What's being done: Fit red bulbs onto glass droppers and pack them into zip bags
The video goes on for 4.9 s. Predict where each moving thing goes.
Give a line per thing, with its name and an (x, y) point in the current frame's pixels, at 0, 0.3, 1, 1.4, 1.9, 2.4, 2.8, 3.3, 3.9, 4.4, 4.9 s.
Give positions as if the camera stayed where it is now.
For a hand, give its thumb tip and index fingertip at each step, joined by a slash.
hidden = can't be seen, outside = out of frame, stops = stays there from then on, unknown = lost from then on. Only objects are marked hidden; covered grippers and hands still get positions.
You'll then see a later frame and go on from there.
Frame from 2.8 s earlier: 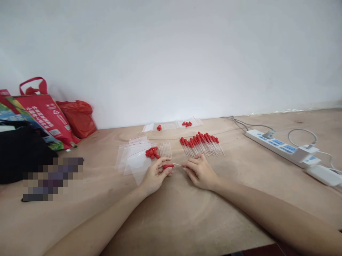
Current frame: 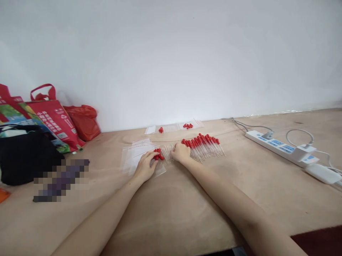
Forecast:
red rubber bulb: hidden hidden hidden (164, 148) (173, 164) (172, 166) (172, 171) (173, 174) (180, 150) (183, 142) hidden
glass dropper tube: hidden hidden (197, 154) (195, 152) (184, 163) (182, 165) (182, 170) (183, 173) (186, 156) hidden hidden
left hand: (156, 160)/(161, 154) (159, 161)/(163, 154) (166, 153)/(160, 151) (162, 150)/(162, 151) (172, 168)/(174, 165) (175, 169)/(176, 168) (175, 171)/(177, 172) (178, 175)/(178, 175) (168, 164)/(169, 156) (163, 162)/(163, 156) (165, 147)/(165, 146)
right hand: (174, 151)/(175, 150) (179, 153)/(179, 153) (201, 158)/(197, 155) (200, 158)/(195, 154) (192, 165)/(189, 165) (190, 168)/(187, 169) (192, 170)/(185, 170) (190, 172)/(187, 175) (189, 158)/(189, 160) (183, 149)/(185, 147) (180, 154)/(182, 154)

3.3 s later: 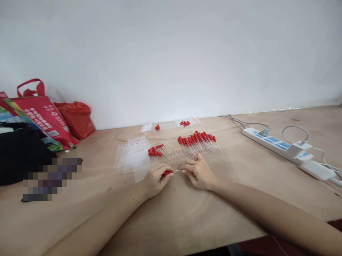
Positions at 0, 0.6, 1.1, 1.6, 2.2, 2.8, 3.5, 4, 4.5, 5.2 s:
red rubber bulb: (167, 173) (175, 148) (179, 140) hidden hidden hidden hidden hidden hidden hidden
glass dropper tube: (177, 171) (182, 154) hidden hidden hidden hidden hidden hidden hidden hidden
red rubber bulb: hidden hidden hidden (161, 144) (167, 161) (167, 163) (169, 170) (170, 171) (168, 174) (178, 142)
glass dropper tube: hidden hidden hidden hidden (184, 153) (177, 161) (177, 169) (176, 170) (177, 172) (182, 148)
left hand: (172, 173)/(173, 174) (162, 162)/(163, 154) (158, 161)/(158, 155) (161, 145)/(160, 144) (168, 163)/(168, 161) (169, 165)/(171, 164) (170, 169)/(172, 172) (171, 172)/(173, 174) (173, 174)/(173, 176) (167, 166)/(167, 166)
right hand: (185, 171)/(182, 174) (184, 156)/(184, 158) (179, 147)/(181, 145) (176, 152)/(178, 152) (191, 156)/(187, 154) (186, 164)/(180, 162) (186, 168)/(178, 168) (188, 168)/(177, 168) (182, 171)/(180, 175) (183, 148)/(183, 147)

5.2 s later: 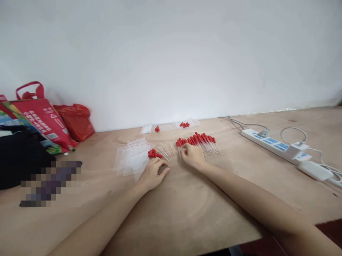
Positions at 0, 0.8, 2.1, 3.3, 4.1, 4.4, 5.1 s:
red rubber bulb: hidden (150, 155) (156, 160) (168, 171) (169, 171) (176, 148) hidden
glass dropper tube: hidden hidden (182, 158) (177, 169) (177, 170) (183, 154) hidden
left hand: (168, 168)/(168, 168) (155, 158)/(153, 156) (162, 160)/(161, 162) (172, 171)/(174, 173) (173, 172)/(175, 172) (157, 159)/(157, 154) (152, 160)/(151, 158)
right hand: (183, 150)/(183, 149) (173, 149)/(175, 150) (191, 161)/(185, 160) (187, 169)/(180, 169) (181, 172)/(179, 174) (184, 157)/(183, 160) (175, 148)/(176, 146)

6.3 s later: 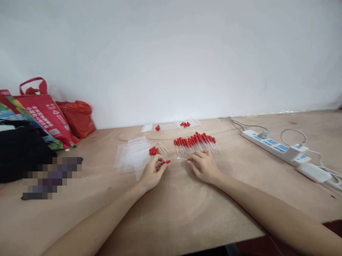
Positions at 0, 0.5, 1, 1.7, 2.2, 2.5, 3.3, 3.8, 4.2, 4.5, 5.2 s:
red rubber bulb: (167, 162) (170, 163) (168, 167) (170, 172) (170, 169) (178, 145) hidden hidden hidden hidden hidden
glass dropper tube: (183, 159) (179, 163) (178, 167) (180, 170) (179, 168) (185, 152) hidden hidden hidden hidden hidden
red rubber bulb: hidden hidden hidden hidden hidden hidden hidden hidden (153, 153) (153, 153) (169, 165)
glass dropper tube: hidden hidden hidden hidden hidden hidden hidden hidden (181, 164) (178, 171) (179, 163)
left hand: (167, 165)/(165, 164) (170, 166)/(170, 162) (171, 168)/(173, 169) (173, 173)/(175, 175) (174, 171)/(175, 171) (158, 158)/(159, 151) (156, 157)/(158, 154) (155, 156)/(158, 157) (156, 156)/(157, 149) (156, 154)/(157, 153) (172, 167)/(175, 164)
right hand: (190, 162)/(188, 162) (186, 166)/(184, 166) (186, 169)/(183, 171) (187, 170)/(184, 172) (183, 170)/(182, 173) (187, 156)/(186, 158) (172, 148)/(173, 148) (170, 151)/(171, 150) (189, 163)/(190, 163) (182, 171)/(186, 167) (185, 163)/(186, 164)

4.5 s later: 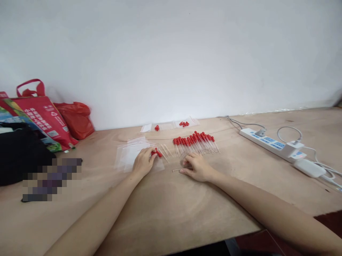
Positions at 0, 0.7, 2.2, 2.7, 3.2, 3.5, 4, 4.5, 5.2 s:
red rubber bulb: (153, 153) (169, 164) (173, 173) (171, 155) (179, 139) hidden hidden hidden hidden
glass dropper tube: (178, 170) (179, 162) (179, 171) (181, 157) hidden hidden hidden hidden hidden
red rubber bulb: hidden hidden hidden hidden hidden hidden (152, 152) (156, 158) (169, 164)
glass dropper tube: hidden hidden hidden hidden hidden hidden hidden (178, 151) (178, 162)
left hand: (155, 154)/(156, 153) (172, 166)/(175, 163) (175, 171)/(177, 171) (163, 160)/(162, 149) (160, 159)/(160, 153) (155, 156)/(157, 156) (152, 155)/(154, 148) (159, 158)/(162, 155) (170, 165)/(174, 164)
right hand: (182, 170)/(185, 166) (184, 162)/(186, 163) (183, 170)/(183, 173) (186, 159)/(186, 161) (183, 145)/(184, 144) (176, 146)/(177, 146) (165, 152)/(169, 149) (184, 154)/(182, 154) (185, 164)/(181, 164)

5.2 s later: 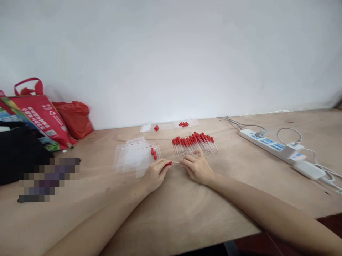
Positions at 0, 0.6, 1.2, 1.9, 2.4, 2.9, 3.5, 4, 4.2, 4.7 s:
red rubber bulb: (168, 164) (171, 170) (172, 172) (193, 137) hidden hidden hidden hidden hidden hidden
glass dropper tube: (177, 163) (177, 168) (178, 171) hidden hidden hidden hidden hidden hidden hidden
red rubber bulb: hidden hidden hidden (153, 153) (152, 153) (159, 152) (165, 158) (167, 160) (166, 161) (167, 166)
glass dropper tube: hidden hidden hidden hidden (161, 153) (167, 149) (180, 158) (176, 159) (175, 160) (175, 164)
left hand: (169, 165)/(173, 165) (173, 170)/(175, 173) (174, 172)/(174, 174) (161, 161)/(160, 152) (158, 159)/(158, 152) (157, 159)/(162, 157) (162, 160)/(167, 153) (166, 162)/(171, 156) (169, 162)/(171, 159) (170, 166)/(172, 167)
right hand: (184, 165)/(180, 165) (187, 164)/(180, 166) (181, 171)/(182, 175) (195, 142)/(194, 143) (162, 157)/(163, 155) (173, 157)/(174, 157) (187, 160)/(184, 160) (183, 162)/(180, 162) (182, 164)/(178, 164) (188, 162)/(180, 163)

